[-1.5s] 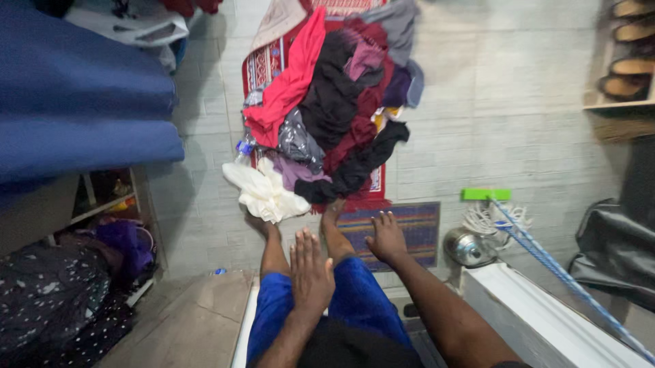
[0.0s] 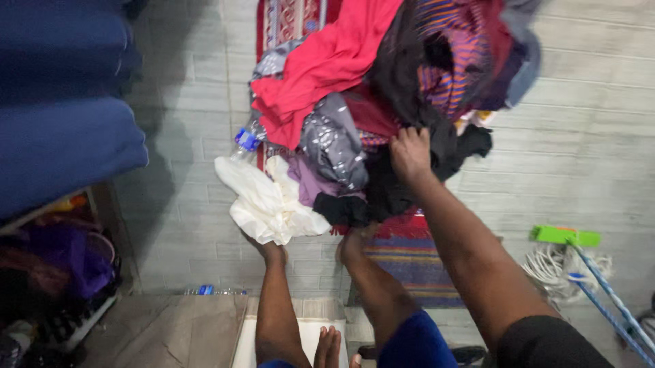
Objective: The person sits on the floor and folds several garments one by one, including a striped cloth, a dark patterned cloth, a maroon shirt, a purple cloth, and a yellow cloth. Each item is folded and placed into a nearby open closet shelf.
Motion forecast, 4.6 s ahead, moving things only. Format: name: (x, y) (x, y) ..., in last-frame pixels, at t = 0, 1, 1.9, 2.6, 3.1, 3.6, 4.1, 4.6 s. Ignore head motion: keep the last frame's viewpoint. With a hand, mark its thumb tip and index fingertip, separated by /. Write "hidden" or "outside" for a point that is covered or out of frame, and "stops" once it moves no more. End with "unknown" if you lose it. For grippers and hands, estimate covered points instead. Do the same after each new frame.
orange and blue striped dark cloth: (438, 66) outside outside outside outside outside outside outside
left hand: (297, 253)/(281, 246) outside unknown
right hand: (394, 147)/(396, 144) outside unknown

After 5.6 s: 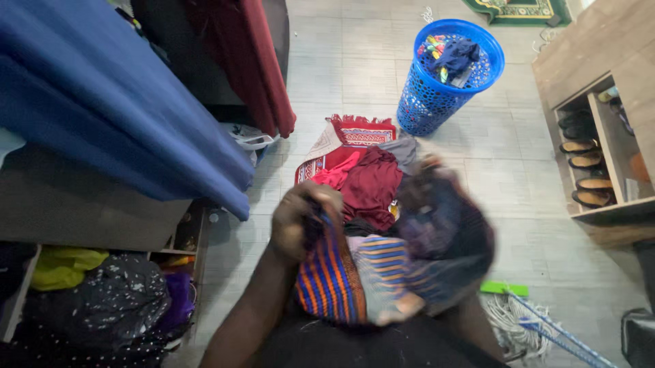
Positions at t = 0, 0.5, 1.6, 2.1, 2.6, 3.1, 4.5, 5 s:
orange and blue striped dark cloth: (387, 264) (361, 244) (348, 254) (350, 256) (318, 222) (300, 216) (306, 222) (333, 214)
left hand: (315, 207)/(332, 210) (331, 215)/(333, 185) (342, 242)/(336, 235) (342, 232)/(334, 226) (294, 190)/(284, 188) (222, 185)/(207, 186) (192, 179)/(179, 179) (273, 188)/(269, 186)
right hand: (457, 204)/(438, 197) (383, 188)/(375, 187) (351, 222)/(346, 220) (348, 221)/(342, 216) (351, 235)/(359, 214) (389, 209)/(385, 206) (413, 222)/(433, 215) (406, 188)/(411, 187)

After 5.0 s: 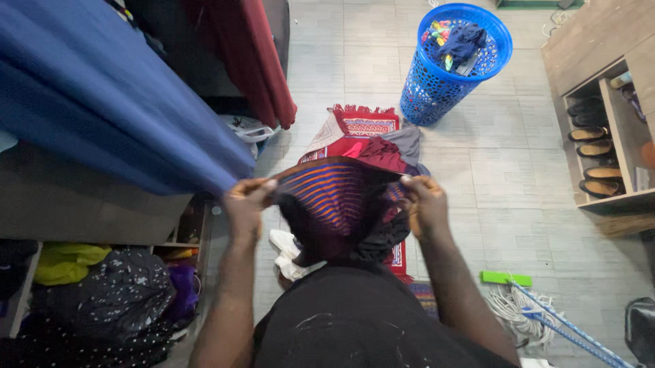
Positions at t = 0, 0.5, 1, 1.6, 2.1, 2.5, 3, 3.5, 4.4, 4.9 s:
orange and blue striped dark cloth: (333, 206) (337, 211) (366, 213) (422, 178) (364, 204) (355, 208) (357, 220) (348, 215) (348, 214) (340, 224)
left hand: (272, 181)/(268, 179) (333, 200)/(335, 190) (330, 204)/(342, 171) (330, 154)/(335, 156) (307, 167)/(311, 147) (314, 189)/(326, 172) (316, 197)/(326, 197) (307, 193)/(304, 183) (312, 212)/(313, 200) (312, 208)/(299, 182)
right hand: (407, 179)/(412, 178) (345, 212)/(350, 195) (433, 198)/(427, 190) (543, 129)/(561, 133) (413, 191)/(421, 178) (398, 199)/(394, 184) (399, 212)/(399, 203) (384, 220)/(391, 192) (391, 199)/(400, 194) (374, 229)/(369, 218)

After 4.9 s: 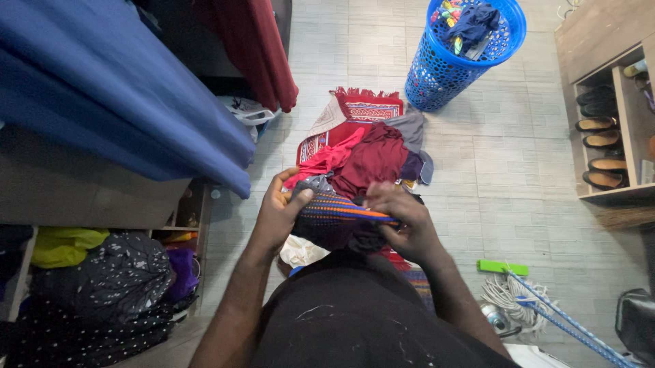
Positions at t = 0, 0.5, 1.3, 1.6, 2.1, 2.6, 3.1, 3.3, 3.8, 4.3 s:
orange and blue striped dark cloth: (341, 217) (354, 218) (349, 208) (349, 207) (329, 206) (343, 204) (354, 213) (347, 209) (348, 219) (344, 215)
left hand: (313, 199)/(300, 171) (327, 276)/(330, 199) (325, 224)/(298, 169) (323, 228)/(320, 210) (310, 209)/(284, 170) (299, 204)/(300, 187) (313, 224)/(303, 175) (317, 215)/(304, 177) (302, 191)/(322, 190) (308, 199)/(314, 187)
right hand: (375, 222)/(371, 212) (391, 203)/(390, 193) (385, 209)/(383, 200) (391, 192)/(383, 180) (368, 211)/(370, 198) (371, 232)/(392, 165) (380, 202)/(379, 190) (383, 196)/(386, 177) (373, 213)/(372, 200) (373, 243)/(377, 182)

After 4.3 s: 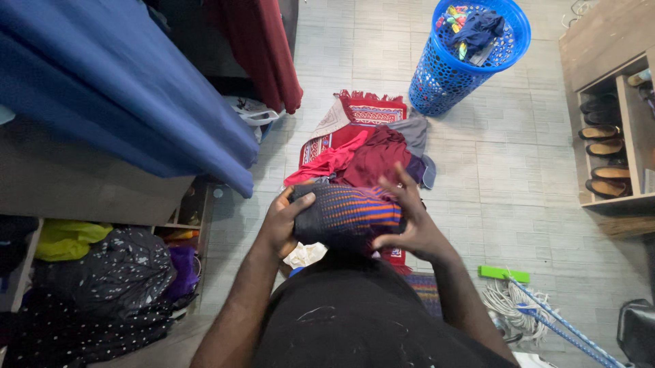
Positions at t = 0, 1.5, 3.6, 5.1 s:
orange and blue striped dark cloth: (346, 215) (355, 225) outside hidden
left hand: (310, 198)/(316, 187) (337, 219)/(349, 208) outside (312, 243)/(302, 224)
right hand: (375, 243)/(380, 182) (366, 184)/(351, 178) unknown

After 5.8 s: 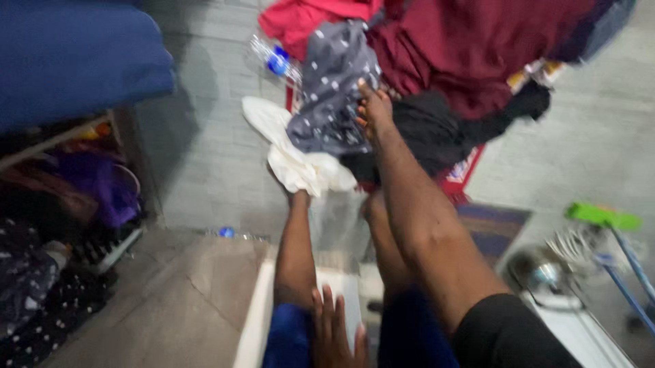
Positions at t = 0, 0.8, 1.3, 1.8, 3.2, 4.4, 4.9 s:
dark grey cloth with white speckled pattern: (334, 90) outside hidden hidden hidden outside outside
left hand: (359, 328)/(337, 299) outside unknown
right hand: (352, 111)/(357, 115) outside unknown

